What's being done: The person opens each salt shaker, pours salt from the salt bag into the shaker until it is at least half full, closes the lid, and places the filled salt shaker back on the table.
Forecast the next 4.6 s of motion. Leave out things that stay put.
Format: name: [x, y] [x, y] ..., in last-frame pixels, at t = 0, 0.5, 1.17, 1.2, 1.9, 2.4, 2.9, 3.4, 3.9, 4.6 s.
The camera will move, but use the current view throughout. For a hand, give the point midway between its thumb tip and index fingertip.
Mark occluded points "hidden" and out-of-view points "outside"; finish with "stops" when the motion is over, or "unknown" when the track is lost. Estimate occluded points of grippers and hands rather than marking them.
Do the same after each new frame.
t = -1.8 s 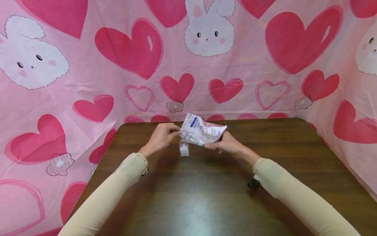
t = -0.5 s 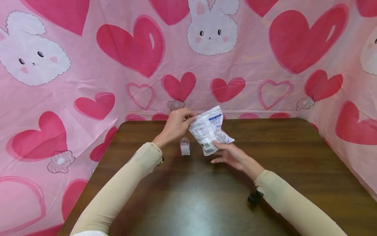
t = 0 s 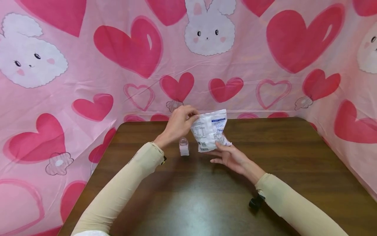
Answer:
white plastic salt bag: [210, 131] [211, 134] [212, 135] [212, 136] [215, 140] [221, 141] [229, 141] [238, 141] [245, 140] [250, 141]
left hand: [200, 116] [204, 117] [208, 119] [208, 119] [213, 121] [220, 123] [230, 122] [240, 122] [249, 121] [252, 121]
right hand: [215, 139] [216, 143] [213, 145] [213, 145] [215, 148] [220, 146] [227, 146] [236, 146] [243, 145] [249, 146]

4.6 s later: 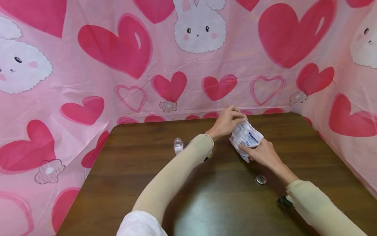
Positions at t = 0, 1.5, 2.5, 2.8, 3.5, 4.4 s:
left hand: [247, 119] [241, 145] stops
right hand: [245, 144] [246, 153] [256, 138] [259, 136] [262, 135] [264, 135]

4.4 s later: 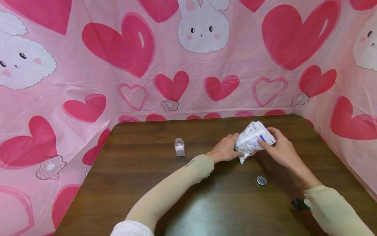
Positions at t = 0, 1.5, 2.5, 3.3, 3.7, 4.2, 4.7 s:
left hand: [244, 147] [190, 153] [170, 146] [175, 147] [176, 149] [179, 147] [180, 148]
right hand: [265, 135] [257, 167] [254, 181] [256, 181] [258, 183] stops

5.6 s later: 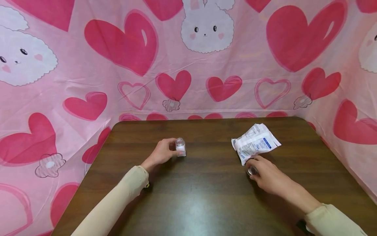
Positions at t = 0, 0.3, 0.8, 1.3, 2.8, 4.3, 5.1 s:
round metal shaker lid: [252, 172] [248, 166] [240, 157] [230, 150] [207, 142] [188, 138] [180, 139]
right hand: [250, 175] [245, 169] [237, 160] [228, 153] [204, 145] [185, 141] [177, 143]

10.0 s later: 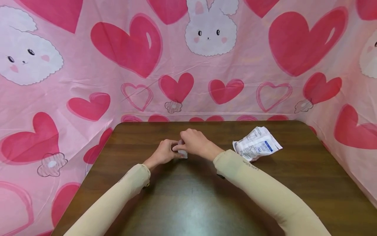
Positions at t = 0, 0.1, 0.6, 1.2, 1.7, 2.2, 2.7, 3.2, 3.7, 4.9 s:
right hand: [177, 148] [176, 147] [178, 148] [178, 148] [179, 149] [180, 150] [180, 148] [179, 148] [178, 147] [192, 139]

